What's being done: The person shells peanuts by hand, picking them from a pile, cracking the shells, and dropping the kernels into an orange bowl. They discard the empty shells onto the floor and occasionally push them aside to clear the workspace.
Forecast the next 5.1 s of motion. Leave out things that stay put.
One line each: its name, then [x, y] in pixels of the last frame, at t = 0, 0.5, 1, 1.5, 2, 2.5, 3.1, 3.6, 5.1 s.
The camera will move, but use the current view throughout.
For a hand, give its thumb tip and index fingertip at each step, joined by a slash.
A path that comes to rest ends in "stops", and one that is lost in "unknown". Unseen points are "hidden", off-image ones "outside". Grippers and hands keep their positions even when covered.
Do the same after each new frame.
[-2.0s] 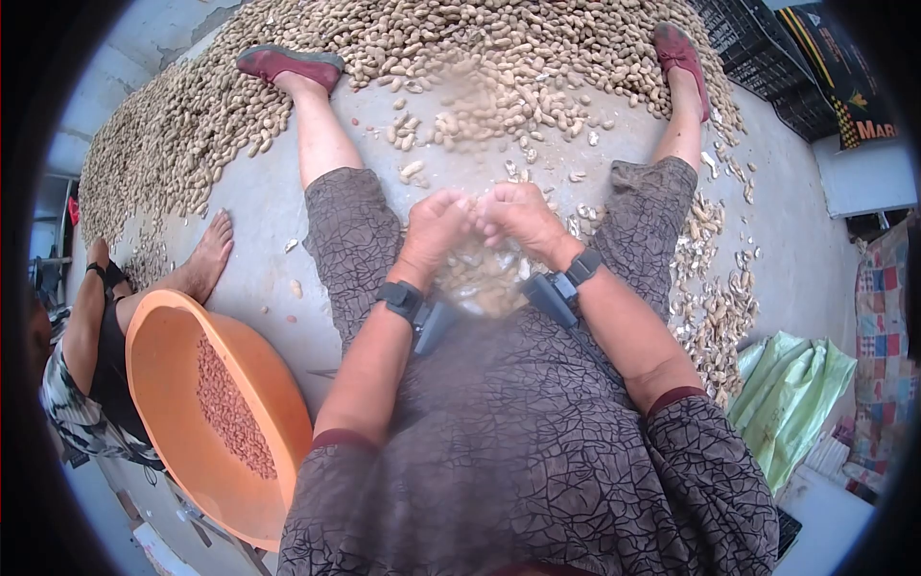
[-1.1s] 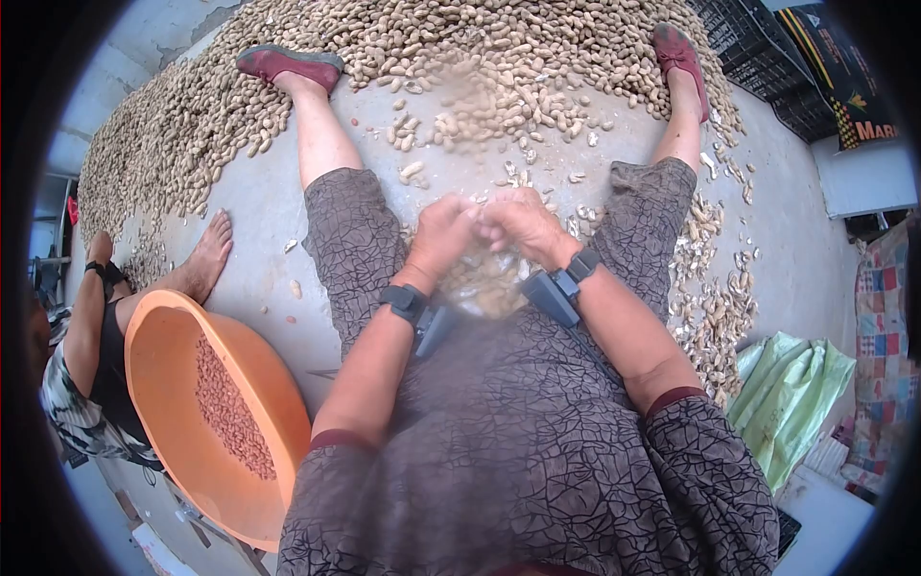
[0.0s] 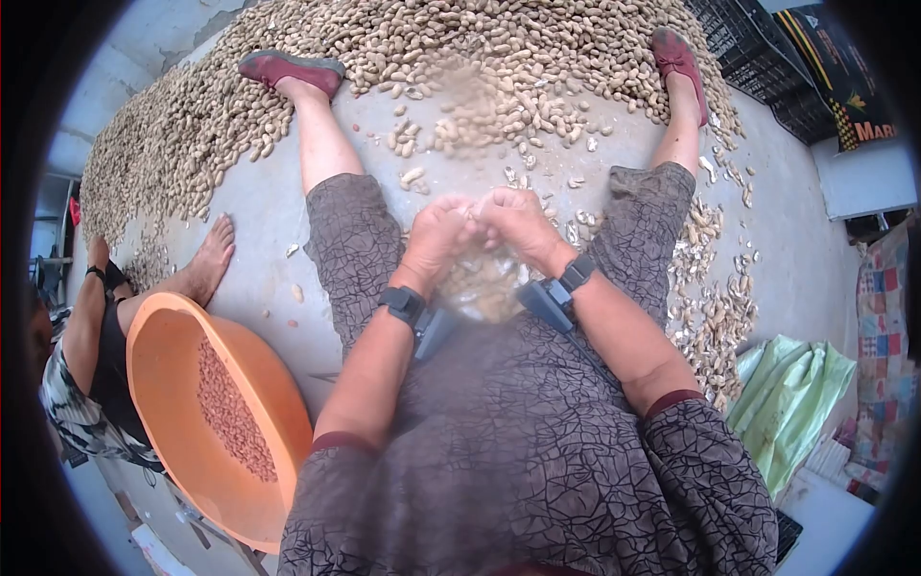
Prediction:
peanut in shell: hidden hidden hidden hidden hidden [552, 146] [473, 196] [474, 197] [458, 195]
left hand: [468, 211]/[471, 205] [469, 212]/[468, 211] [476, 213]/[479, 213] [457, 209]/[465, 207] [464, 215]/[473, 208] [463, 215]/[475, 209] [468, 208]/[478, 202] [476, 204]/[490, 193] [452, 193]/[461, 188]
right hand: [481, 211]/[479, 218] [480, 213]/[479, 221] [481, 208]/[484, 219] [500, 187]/[506, 195] [562, 136]/[569, 135] [550, 151]/[555, 147] [466, 202]/[480, 193] [465, 207]/[458, 204] [458, 199]/[457, 213]

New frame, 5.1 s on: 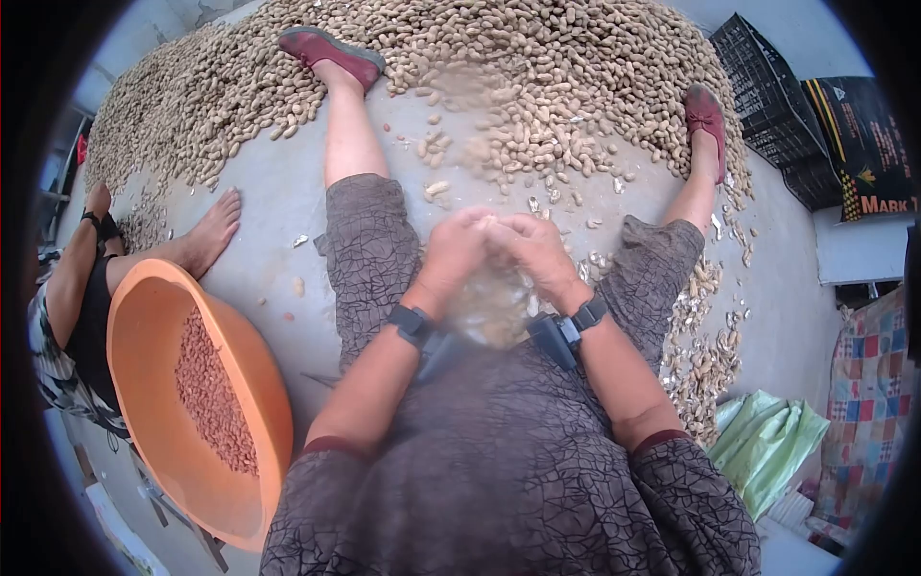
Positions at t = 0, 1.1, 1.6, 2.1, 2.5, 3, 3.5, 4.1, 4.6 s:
peanut in shell: hidden hidden hidden hidden hidden [443, 184] [467, 193] [489, 207] [492, 224]
left hand: [485, 217]/[492, 213] [472, 221]/[483, 223] [476, 219]/[484, 228] [437, 219]/[444, 214] [442, 213]/[448, 208] [444, 215]/[450, 209] [440, 209]/[447, 204] [483, 218]/[490, 215] [489, 226]/[493, 224]
right hand: [492, 226]/[486, 238] [482, 241]/[486, 247] [485, 244]/[505, 245] [460, 191]/[462, 180] [442, 187]/[448, 182] [447, 188]/[454, 182] [465, 191]/[460, 193] [492, 204]/[492, 208] [497, 224]/[493, 227]

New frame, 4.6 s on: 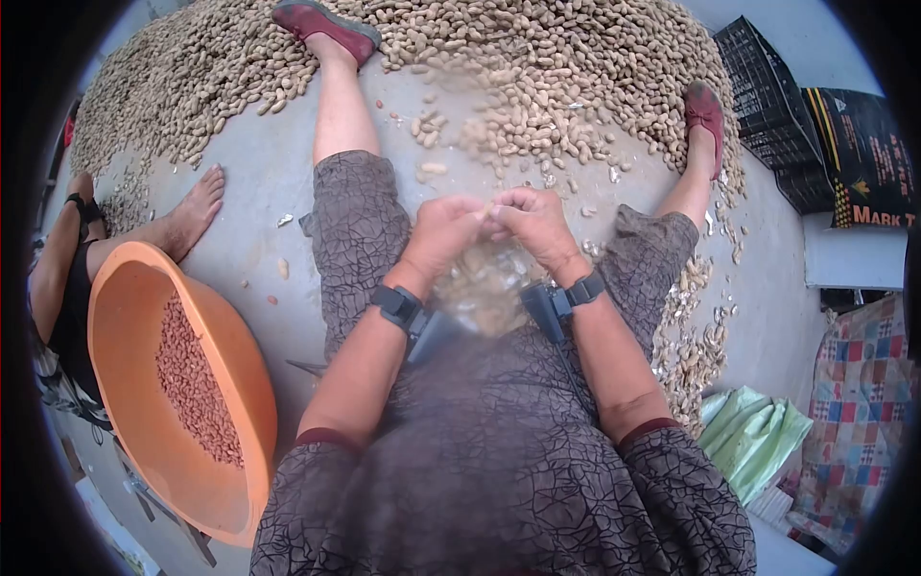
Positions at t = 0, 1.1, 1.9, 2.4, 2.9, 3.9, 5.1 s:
left hand: [486, 210]/[490, 208] [491, 216]/[494, 217] [480, 210]/[488, 209] [478, 211]/[481, 208] [467, 195]/[478, 209] [475, 216]/[485, 213] [491, 221]/[493, 215]
right hand: [495, 208]/[489, 210] [506, 212]/[502, 216] [506, 208]/[499, 208] [490, 217]/[490, 211] [492, 224]/[487, 216] [577, 186]/[581, 186] [501, 212]/[497, 210]

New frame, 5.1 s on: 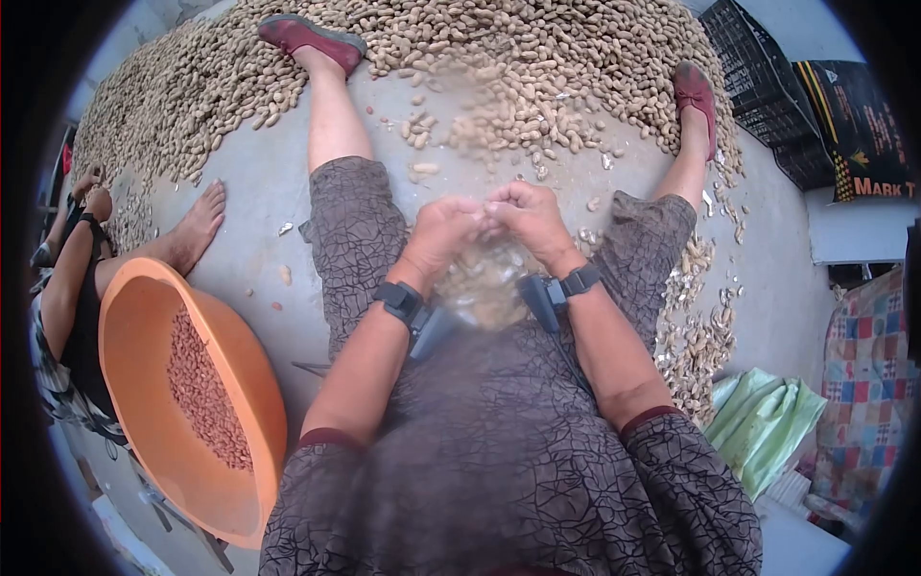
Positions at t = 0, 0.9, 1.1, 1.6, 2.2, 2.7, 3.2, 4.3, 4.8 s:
peanut in shell: hidden hidden hidden hidden hidden hidden [494, 159] [488, 206] [489, 215]
left hand: [482, 214]/[484, 208] [483, 219]/[483, 217] [482, 218]/[481, 216] [477, 214]/[479, 218] [474, 208]/[478, 215] [440, 198]/[453, 199] [446, 199]/[458, 201] [482, 207]/[489, 208] [485, 224]/[481, 226]
right hand: [491, 204]/[487, 203] [491, 212]/[490, 210] [495, 208]/[493, 212] [490, 208]/[492, 215] [493, 213]/[487, 211] [503, 189]/[504, 196] [489, 168]/[498, 168] [492, 204]/[488, 203] [495, 216]/[494, 217]

